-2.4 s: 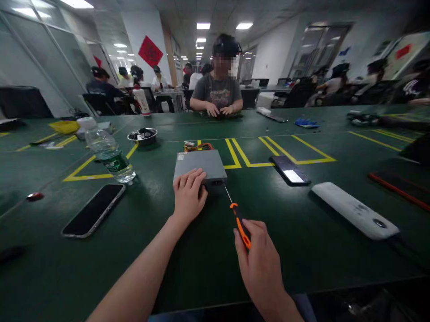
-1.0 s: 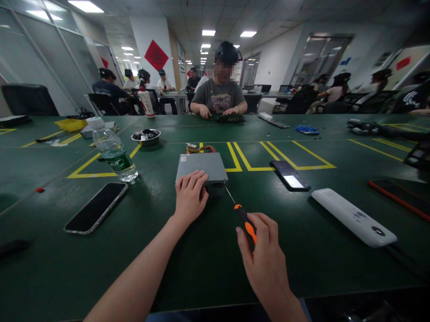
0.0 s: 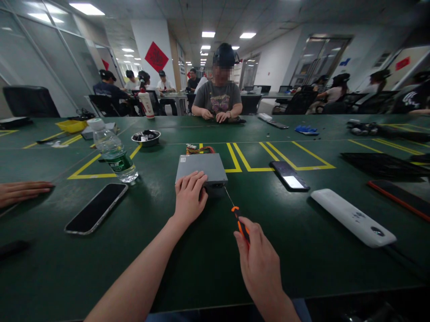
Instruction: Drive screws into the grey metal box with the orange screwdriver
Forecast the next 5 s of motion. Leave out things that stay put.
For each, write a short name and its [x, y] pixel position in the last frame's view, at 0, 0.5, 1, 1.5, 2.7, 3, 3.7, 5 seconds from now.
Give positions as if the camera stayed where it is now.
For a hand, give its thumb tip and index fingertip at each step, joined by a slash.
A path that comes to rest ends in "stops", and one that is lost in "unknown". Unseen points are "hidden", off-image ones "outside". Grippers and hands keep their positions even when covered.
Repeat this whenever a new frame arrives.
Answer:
orange and black screwdriver: [237, 214] [240, 212] [237, 214] [239, 213] [236, 213] [234, 214] [239, 216] [221, 213]
right hand: [237, 233]/[239, 220] [243, 233]/[241, 221] [238, 233]/[239, 219] [240, 232]/[241, 220] [237, 235]/[233, 220] [233, 236]/[237, 218] [242, 236]/[243, 222] [223, 232]/[222, 221]

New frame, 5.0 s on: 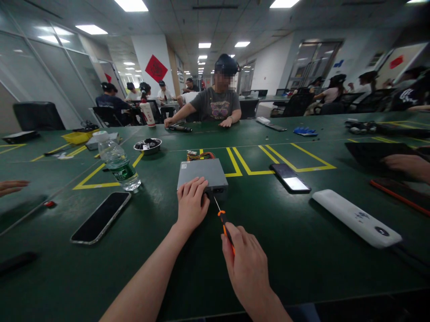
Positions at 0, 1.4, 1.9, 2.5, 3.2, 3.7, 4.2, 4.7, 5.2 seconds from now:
orange and black screwdriver: [222, 218] [225, 220] [226, 222] [222, 223] [224, 223] [219, 225] stops
right hand: [225, 237]/[224, 226] [229, 236]/[226, 225] [230, 239]/[229, 228] [224, 232]/[224, 233] [230, 225]/[224, 230] [221, 225]/[217, 229] [222, 223]/[218, 229] [221, 225]/[215, 228] [221, 227]/[209, 228]

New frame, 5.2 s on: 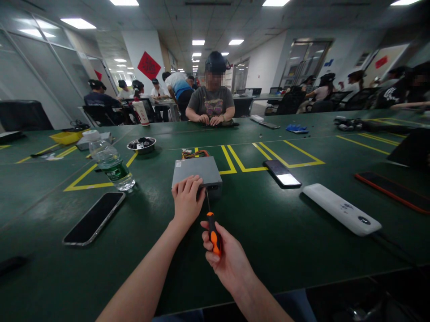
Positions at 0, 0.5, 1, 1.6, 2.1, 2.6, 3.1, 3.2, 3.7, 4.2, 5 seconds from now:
orange and black screwdriver: [211, 220] [224, 231] [216, 217] [214, 199] [214, 199] [214, 199] [232, 196] [248, 188] [259, 180] [235, 215] [236, 211]
right hand: [215, 222]/[204, 223] [231, 239]/[224, 230] [229, 223]/[220, 213] [274, 181]/[294, 165] [268, 181]/[277, 167] [225, 218]/[224, 193] [241, 201]/[235, 196] [253, 192]/[249, 187] [264, 185]/[263, 182] [238, 228]/[239, 227] [243, 221]/[243, 221]

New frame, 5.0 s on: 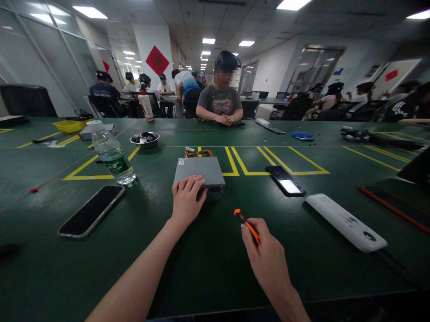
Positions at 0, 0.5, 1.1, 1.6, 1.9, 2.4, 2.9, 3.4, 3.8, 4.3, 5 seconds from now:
orange and black screwdriver: [240, 216] [236, 222] [191, 235] [191, 235] [191, 235] [187, 238] [237, 226] [233, 220] [231, 218] [232, 218] [235, 218]
right hand: [245, 227]/[244, 227] [239, 236]/[237, 223] [287, 173]/[290, 168] [249, 218]/[240, 208] [178, 278]/[187, 232] [168, 284]/[174, 267] [240, 245]/[235, 225] [236, 238]/[232, 220] [229, 238]/[228, 217] [232, 238]/[230, 217] [237, 236]/[235, 218]

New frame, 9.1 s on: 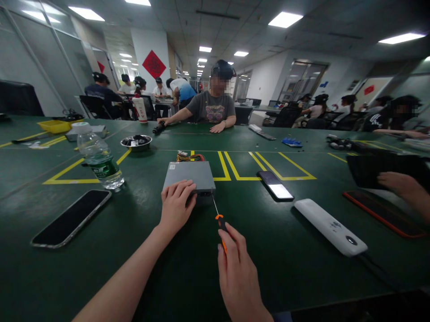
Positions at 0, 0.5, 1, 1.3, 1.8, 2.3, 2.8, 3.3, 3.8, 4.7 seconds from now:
orange and black screwdriver: [220, 223] [221, 222] [220, 223] [217, 225] [219, 223] [221, 223] [219, 223] [219, 222] [218, 222] [208, 222]
right hand: [223, 247]/[219, 230] [223, 246]/[219, 229] [219, 247]/[219, 229] [214, 249]/[217, 230] [218, 246]/[221, 231] [224, 244]/[222, 227] [216, 246]/[219, 227] [219, 248]/[218, 228] [219, 247]/[217, 229] [211, 247]/[207, 230]

